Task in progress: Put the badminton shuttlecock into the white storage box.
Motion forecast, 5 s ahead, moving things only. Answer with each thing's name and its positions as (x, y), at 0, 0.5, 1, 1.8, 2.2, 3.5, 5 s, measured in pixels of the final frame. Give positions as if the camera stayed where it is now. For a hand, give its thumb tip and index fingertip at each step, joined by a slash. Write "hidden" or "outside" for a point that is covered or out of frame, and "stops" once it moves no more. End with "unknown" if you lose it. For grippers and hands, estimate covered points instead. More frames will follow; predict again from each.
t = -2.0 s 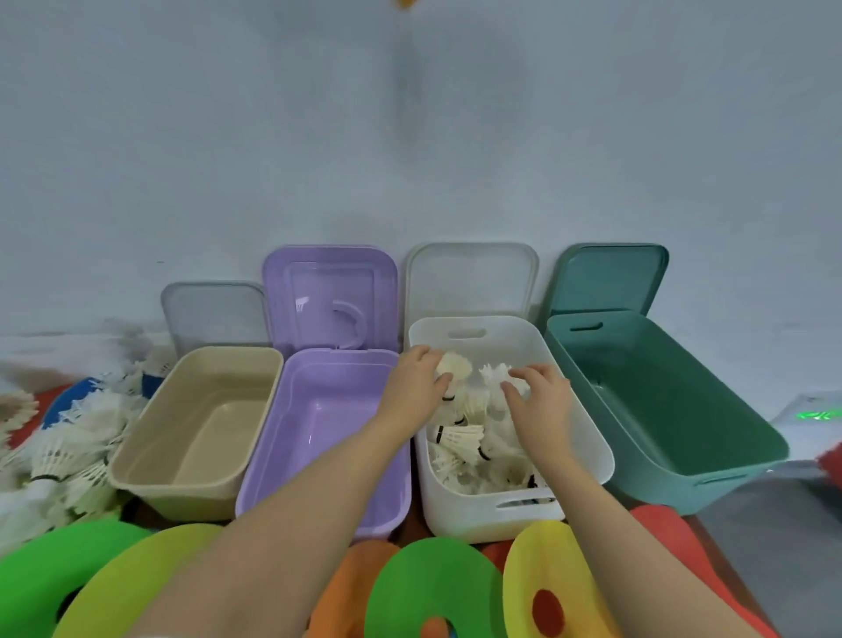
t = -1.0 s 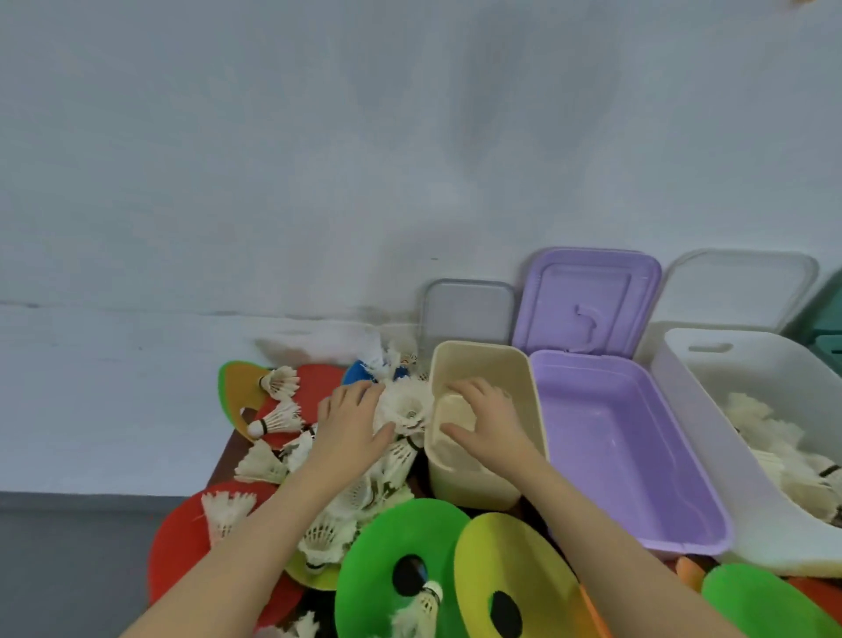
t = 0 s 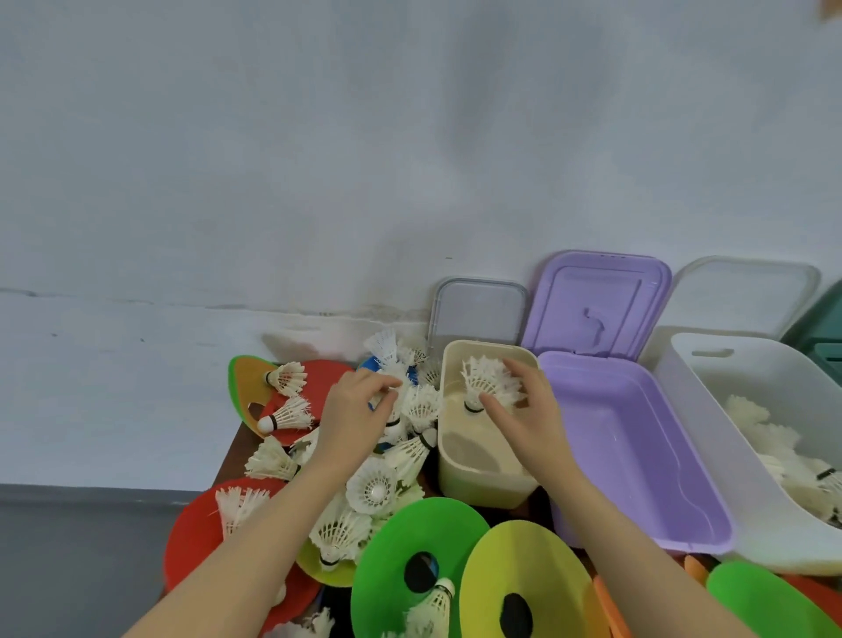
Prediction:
white feather shuttlecock: (487, 381) (677, 379) (781, 382) hidden hidden hidden hidden
white feather shuttlecock: (392, 392) (617, 356) (765, 364) hidden hidden hidden hidden
white feather shuttlecock: (421, 408) (421, 408) (421, 408) (421, 408) (421, 408) (484, 394) (795, 398)
left hand: (393, 393)/(401, 383) (628, 354)/(625, 351) (763, 356)/(768, 348) (564, 370)/(554, 362) (415, 366)/(412, 344) (391, 402)/(395, 403) (714, 386)/(701, 372)
right hand: (482, 395)/(500, 360) (674, 398)/(698, 361) (783, 394)/(812, 364) (626, 377)/(625, 356) (466, 372)/(468, 354) (500, 377)/(499, 378) (779, 412)/(768, 390)

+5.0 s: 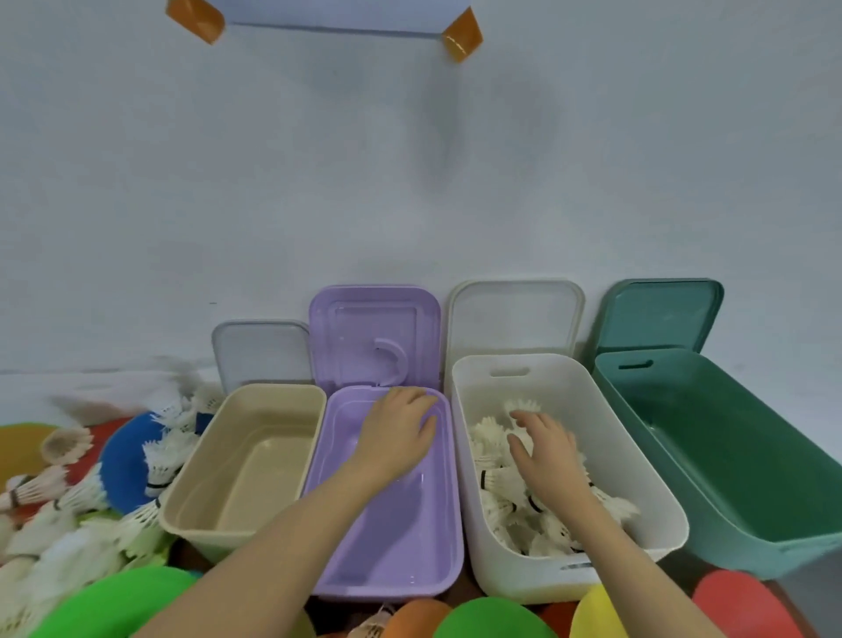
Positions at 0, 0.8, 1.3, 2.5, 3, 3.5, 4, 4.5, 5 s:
white shuttlecock with blue band: (172, 409) (172, 409) (164, 403) (323, 379) (509, 492) hidden hidden hidden hidden
white feather shuttlecock: hidden hidden (186, 410) (391, 419) (555, 503) hidden hidden hidden hidden
white feather shuttlecock: (142, 524) (142, 524) (142, 524) (142, 524) (142, 524) (142, 524) (142, 524) (142, 524) (137, 459)
white feather shuttlecock: hidden hidden (82, 493) (82, 493) (82, 493) (82, 493) (82, 493) (88, 488) (102, 482)
left hand: (430, 414)/(433, 399) (152, 418)/(160, 395) (145, 418)/(157, 402) (314, 406)/(328, 382) (509, 466)/(514, 449) (417, 451)/(414, 422) (189, 473)/(206, 441) (78, 498)/(81, 465) (99, 482)/(99, 452)
right hand: (512, 432)/(509, 410) (239, 415)/(235, 398) (185, 417)/(183, 399) (414, 430)/(409, 426) (571, 483)/(561, 479) (494, 462)/(484, 450) (285, 464)/(274, 459) (145, 504)/(149, 470) (142, 462)/(143, 447)

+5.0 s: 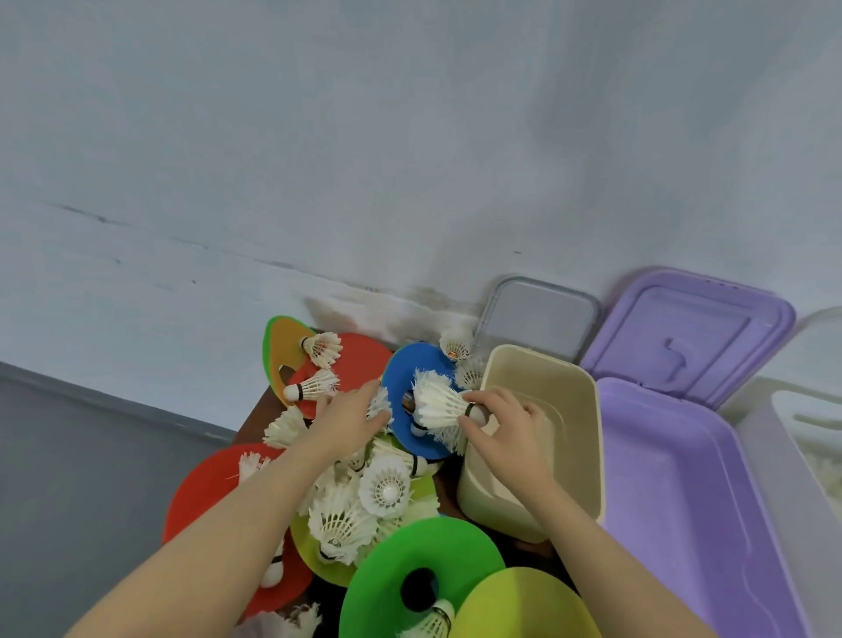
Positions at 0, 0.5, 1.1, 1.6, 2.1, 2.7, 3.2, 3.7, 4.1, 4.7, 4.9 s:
white feather shuttlecock: (445, 403) (488, 414) (805, 485) outside outside stops
white feather shuttlecock: (378, 403) (406, 381) (751, 440) outside hidden hidden hidden hidden hidden hidden hidden
white feather shuttlecock: (431, 399) (431, 399) (431, 399) (431, 399) (431, 399) (431, 399) (431, 399) (424, 394) (454, 375) (698, 424) (832, 471)
white feather shuttlecock: hidden hidden hidden hidden hidden hidden hidden (445, 379) (472, 344) (793, 455) outside
left hand: (390, 407)/(380, 374) (424, 395)/(411, 357) (801, 469)/(764, 404) outside (829, 480)/(818, 437) (553, 421)/(548, 385) (428, 405)/(428, 374) (417, 401)/(416, 397) (449, 388)/(441, 387) (694, 436)/(689, 424) (837, 491)/(823, 476)
right hand: (462, 412)/(459, 395) (507, 429)/(501, 403) outside outside outside (646, 449)/(621, 431) (474, 381)/(461, 370) (443, 370)/(436, 377) (491, 347)/(492, 346) (821, 467)/(835, 471) outside

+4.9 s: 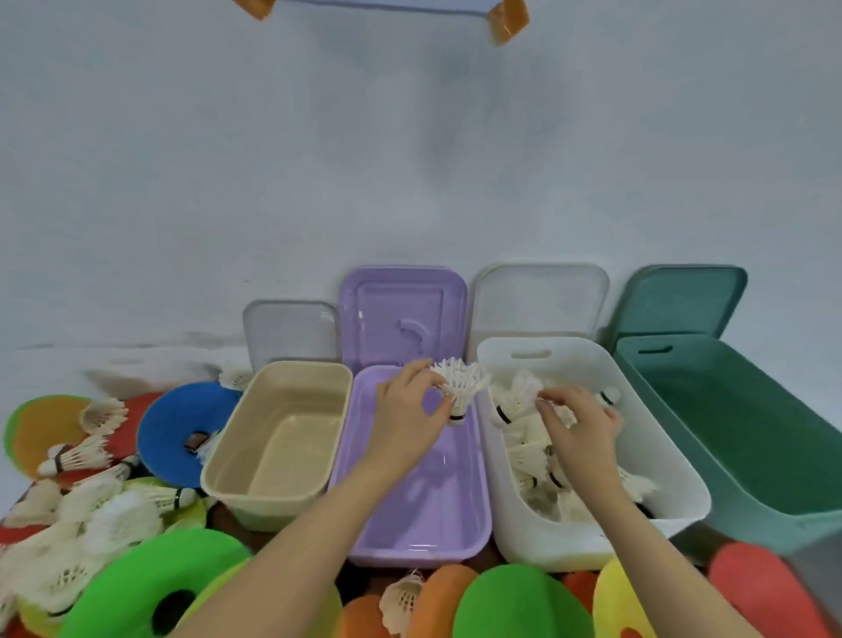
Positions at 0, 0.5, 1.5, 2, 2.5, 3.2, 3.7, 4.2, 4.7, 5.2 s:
white feather shuttlecock: (459, 385) (533, 435) hidden hidden hidden hidden hidden hidden hidden hidden
white feather shuttlecock: (517, 399) (576, 460) hidden hidden hidden hidden hidden hidden hidden hidden
white plastic shuttlecock: (124, 521) (124, 521) (124, 521) (124, 521) (166, 471) (342, 441) (585, 434) (596, 502) stops
white feather shuttlecock: (89, 497) (89, 497) (89, 497) (89, 497) (105, 495) (264, 394) (527, 414) hidden hidden hidden
left hand: (451, 399)/(445, 391) (533, 431)/(525, 427) (219, 424)/(226, 397) (102, 485)/(94, 453) (127, 502)/(114, 454) (281, 404)/(273, 363) (531, 412)/(536, 378) (535, 447)/(532, 412) (381, 447)/(381, 413) (113, 513)/(131, 478)
right hand: (539, 403)/(534, 400) (587, 447)/(585, 449) (299, 421)/(296, 415) (128, 492)/(143, 478) (190, 446)/(175, 452) (364, 420)/(351, 417) (603, 416)/(593, 407) (583, 448)/(572, 432) (450, 444)/(442, 432) (197, 493)/(198, 477)

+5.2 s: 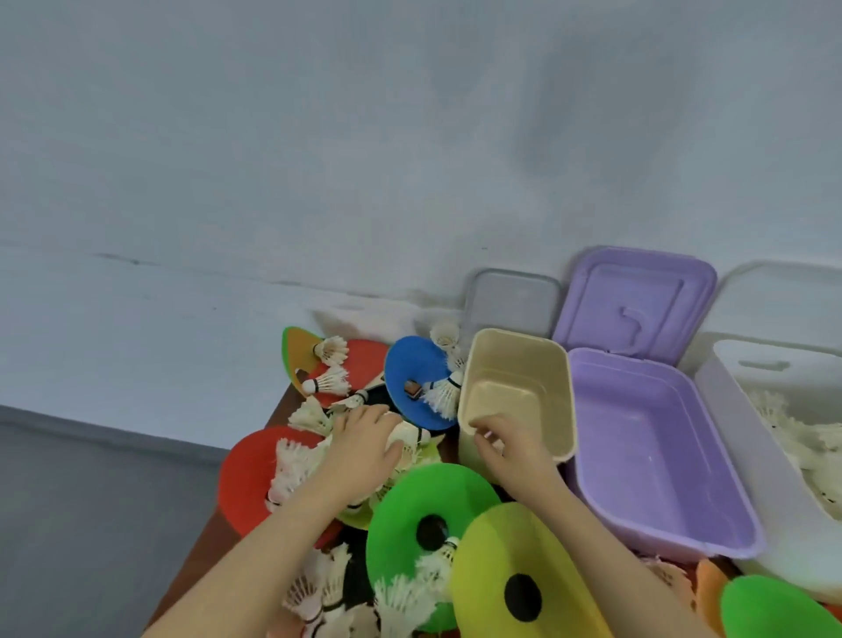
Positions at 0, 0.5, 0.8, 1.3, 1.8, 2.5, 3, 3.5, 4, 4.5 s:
white feather shuttlecock: hidden (396, 459) (404, 434) (432, 428) (558, 416) outside hidden hidden hidden hidden
white feather shuttlecock: (356, 478) (356, 478) (346, 483) (361, 478) (495, 410) (829, 416) hidden hidden hidden hidden
white feather shuttlecock: hidden hidden hidden hidden hidden hidden hidden (435, 447) (375, 436) (328, 428)
left hand: (403, 435)/(404, 410) (339, 446)/(346, 429) (345, 438)/(349, 432) (358, 442)/(361, 446) (490, 382)/(485, 380) (832, 381)/(820, 380) (772, 363)/(758, 350) (686, 383)/(658, 374) (439, 384)/(443, 369) (343, 432)/(344, 411)
right hand: (474, 434)/(466, 420) (403, 439)/(400, 427) (418, 413)/(416, 418) (447, 412)/(442, 413) (579, 404)/(576, 406) outside outside/(834, 378) (737, 398)/(724, 388) (514, 394)/(507, 389) (391, 427)/(380, 410)

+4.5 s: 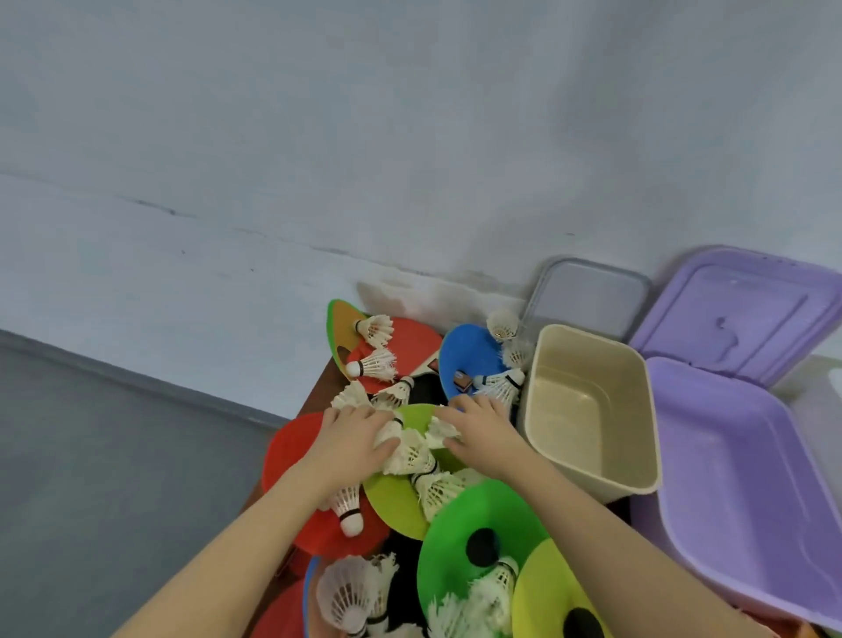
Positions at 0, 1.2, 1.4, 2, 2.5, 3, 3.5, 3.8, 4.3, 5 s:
white feather shuttlecock: (442, 430) (707, 422) outside outside outside hidden hidden hidden hidden hidden
white feather shuttlecock: (389, 431) (684, 421) outside outside hidden hidden hidden hidden hidden hidden
white feather shuttlecock: (414, 455) (414, 455) (414, 455) (414, 455) (414, 455) (414, 455) (414, 455) (416, 457) (419, 460) (423, 416)
white feather shuttlecock: (501, 389) (501, 389) (501, 389) (501, 389) (501, 389) (501, 389) (501, 389) (501, 389) (493, 393) (483, 382)
left hand: (398, 431)/(397, 404) (625, 432)/(606, 395) (789, 461)/(757, 417) outside outside outside (658, 454)/(642, 418) (497, 416)/(495, 391) (432, 448)/(425, 427) (430, 423)/(421, 393)
right hand: (449, 429)/(435, 407) (758, 448)/(744, 447) outside outside outside outside (761, 480)/(735, 453) (599, 418)/(582, 405) (497, 373)/(497, 350) (501, 372)/(496, 361)

